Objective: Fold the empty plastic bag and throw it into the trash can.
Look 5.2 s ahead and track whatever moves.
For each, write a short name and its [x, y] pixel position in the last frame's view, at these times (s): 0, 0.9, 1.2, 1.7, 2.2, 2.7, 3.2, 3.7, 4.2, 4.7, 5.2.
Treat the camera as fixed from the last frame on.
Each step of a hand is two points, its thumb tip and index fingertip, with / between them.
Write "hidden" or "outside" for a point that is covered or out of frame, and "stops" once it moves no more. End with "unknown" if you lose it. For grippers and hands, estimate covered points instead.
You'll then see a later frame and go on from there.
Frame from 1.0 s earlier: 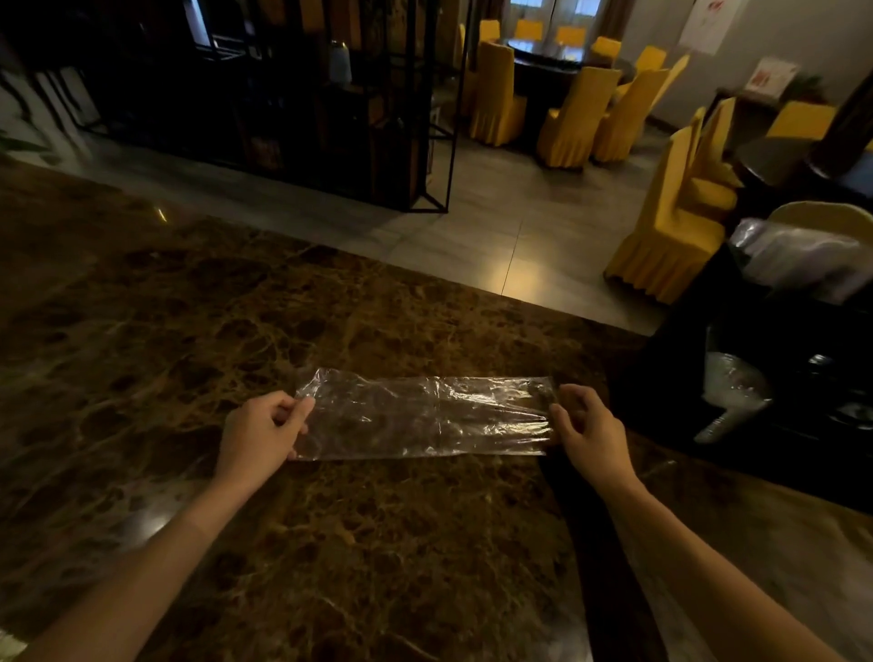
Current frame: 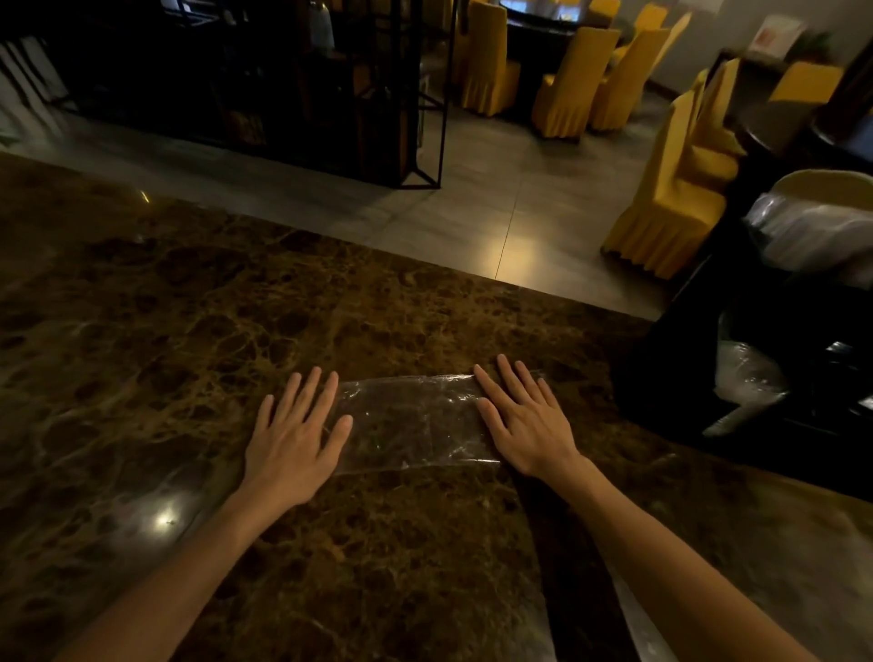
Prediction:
clear plastic bag: [413, 423] [427, 421] [432, 391] [431, 400] [430, 406] [453, 483] [445, 511] [453, 510] [455, 514] [493, 561] outside
left hand: [342, 415]/[327, 370] [441, 402]/[426, 396] [435, 360]/[432, 358] [404, 389]/[409, 312] [394, 377]/[403, 364] [426, 393]/[428, 379] [445, 492]/[437, 428] [449, 478]/[439, 424] [461, 465]/[456, 444] [501, 463]/[499, 461] outside
right hand: [482, 398]/[480, 362] [448, 479]/[452, 445] [457, 449]/[485, 402] [475, 411]/[492, 360] [488, 398]/[496, 395] [512, 404]/[500, 392] [460, 475]/[480, 429] [459, 474]/[477, 428] [475, 504]/[518, 445] [549, 593]/[546, 555] outside

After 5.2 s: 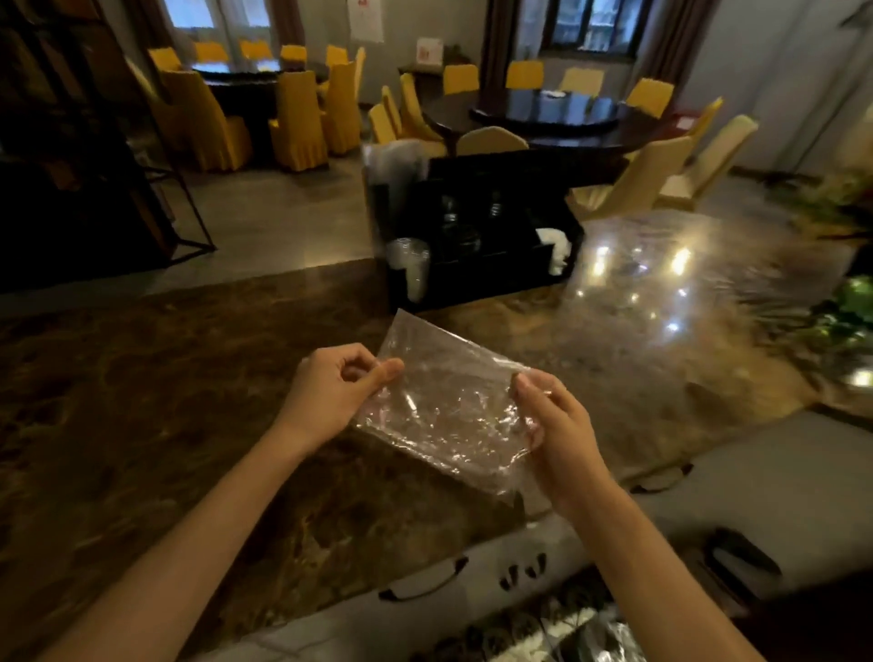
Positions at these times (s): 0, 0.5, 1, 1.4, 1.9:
clear plastic bag: [450, 404] [729, 498] [791, 617] [710, 644] outside
left hand: [401, 361]/[389, 378] [672, 458]/[653, 476] [738, 587]/[736, 574] [660, 626]/[656, 610] [617, 661]/[625, 659]
right hand: [514, 383]/[507, 381] [789, 518]/[784, 501] outside outside outside

